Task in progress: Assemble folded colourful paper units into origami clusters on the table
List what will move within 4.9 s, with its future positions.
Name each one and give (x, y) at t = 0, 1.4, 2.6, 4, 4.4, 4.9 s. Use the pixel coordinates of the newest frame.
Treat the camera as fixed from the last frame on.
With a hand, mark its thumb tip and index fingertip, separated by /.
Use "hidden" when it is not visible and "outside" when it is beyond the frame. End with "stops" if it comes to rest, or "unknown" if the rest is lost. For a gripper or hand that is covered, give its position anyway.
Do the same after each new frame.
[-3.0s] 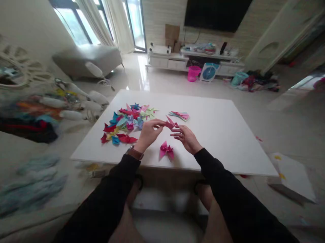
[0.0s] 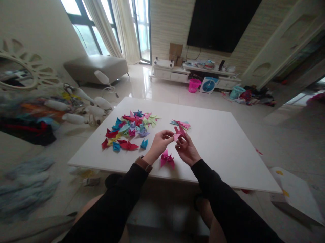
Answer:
pink origami crane: (178, 134) (179, 142) (175, 155) (175, 158) stops
blue origami crane: (144, 144) (144, 144) (144, 144) (144, 144) (146, 144) (166, 135)
left hand: (176, 138)/(174, 136) (174, 145)/(175, 140) (166, 143)/(169, 142) (141, 144)/(142, 145) (142, 151)/(144, 151) (158, 137)/(162, 137)
right hand: (184, 132)/(181, 134) (182, 141)/(184, 142) (179, 152)/(176, 154) (185, 149)/(179, 149) (184, 152)/(178, 153) (181, 145)/(179, 142)

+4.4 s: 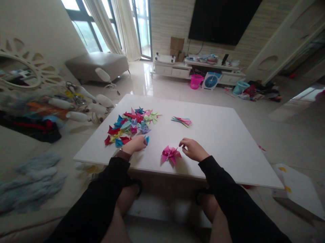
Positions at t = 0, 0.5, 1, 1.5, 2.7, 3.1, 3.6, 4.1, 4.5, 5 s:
blue origami crane: (147, 140) (167, 130) (179, 135) stops
left hand: (144, 147)/(146, 147) (159, 133)/(163, 133) (176, 133)/(175, 131) (174, 136)/(177, 136) (175, 136)/(178, 136) (175, 136)/(177, 137) (175, 136)/(177, 137) (174, 134)/(176, 125) (178, 136)/(178, 136) (178, 136)/(178, 136)
right hand: (184, 148)/(179, 149) (182, 141)/(180, 138) (185, 135)/(182, 135) (182, 138)/(181, 138) (182, 137)/(180, 137) (182, 137)/(180, 137) (180, 137)/(180, 137) (183, 135)/(183, 135) (181, 137)/(181, 136) (184, 134)/(184, 133)

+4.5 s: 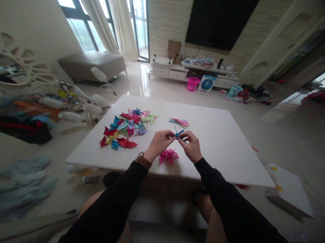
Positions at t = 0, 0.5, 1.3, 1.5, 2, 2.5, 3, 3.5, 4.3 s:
blue origami crane: (177, 135) (178, 137) (186, 158) (182, 165) (177, 164) stops
left hand: (175, 138)/(175, 138) (175, 137)/(175, 137) (166, 134)/(168, 131) (166, 134)/(168, 131) (166, 135)/(169, 132) stops
right hand: (178, 138)/(179, 138) (182, 135)/(182, 134) (189, 155)/(187, 155) (186, 162)/(185, 162) (181, 162)/(182, 162) (181, 164)/(182, 161) (181, 162)/(180, 162) stops

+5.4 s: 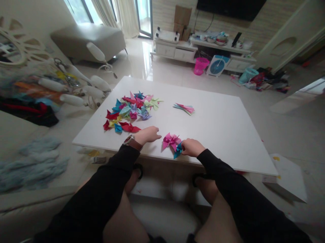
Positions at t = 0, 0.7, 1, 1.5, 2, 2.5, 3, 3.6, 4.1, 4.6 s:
red origami crane: (135, 130) (135, 130) (143, 129) (158, 127) (175, 125) (182, 128) (182, 126) (184, 125) (190, 134) (185, 139)
left hand: (160, 137)/(158, 132) (158, 137)/(155, 133) (151, 131)/(142, 128) (144, 130)/(139, 129) (169, 125)/(172, 126) (175, 124)/(178, 125) (179, 124)/(180, 125) (176, 124)/(178, 120) (171, 123)/(175, 120) (172, 123)/(175, 122)
right hand: (183, 152)/(184, 151) (184, 149)/(185, 149) (187, 149)/(186, 149) (186, 148)/(188, 148) (190, 128)/(189, 128) (186, 126)/(185, 128) (185, 126)/(186, 127) (189, 124)/(189, 126) (194, 133)/(193, 134) (190, 137)/(189, 138)

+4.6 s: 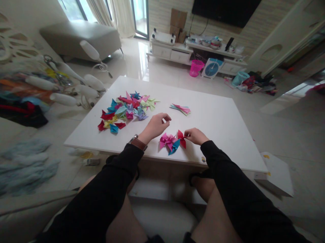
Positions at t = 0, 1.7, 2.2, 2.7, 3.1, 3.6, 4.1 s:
lavender origami crane: (141, 114) (141, 114) (141, 114) (157, 117) (176, 120) (181, 125) (177, 119)
left hand: (168, 123)/(171, 122) (151, 125)/(147, 122) (147, 116)/(146, 117) unknown
right hand: (186, 137)/(185, 138) (192, 138)/(187, 138) (196, 142)/(191, 141) (206, 142)/(204, 142) (193, 137)/(191, 136) (189, 131)/(186, 129) (181, 125)/(177, 124)

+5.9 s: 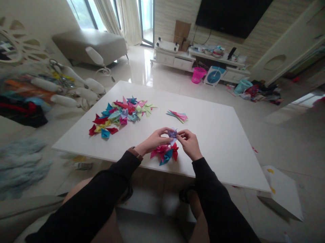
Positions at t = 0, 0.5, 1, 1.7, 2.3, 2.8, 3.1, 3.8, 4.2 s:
lavender origami crane: (173, 135) (174, 133) (174, 136) (173, 132) (177, 134) (170, 137) (167, 140) stops
left hand: (174, 140)/(175, 132) (176, 139)/(175, 133) (176, 144)/(176, 134) (173, 134)/(171, 129) (168, 129)/(167, 129) (162, 128)/(161, 127) (158, 128)/(158, 127) (157, 128)/(158, 127) (159, 132)/(160, 131)
right hand: (176, 135)/(177, 136) (177, 133)/(178, 135) (177, 136)/(179, 137) (176, 135)/(177, 137) (181, 139)/(179, 139) (173, 137)/(172, 137) (171, 139)/(170, 139) (176, 136)/(177, 141) (176, 142)/(177, 145)

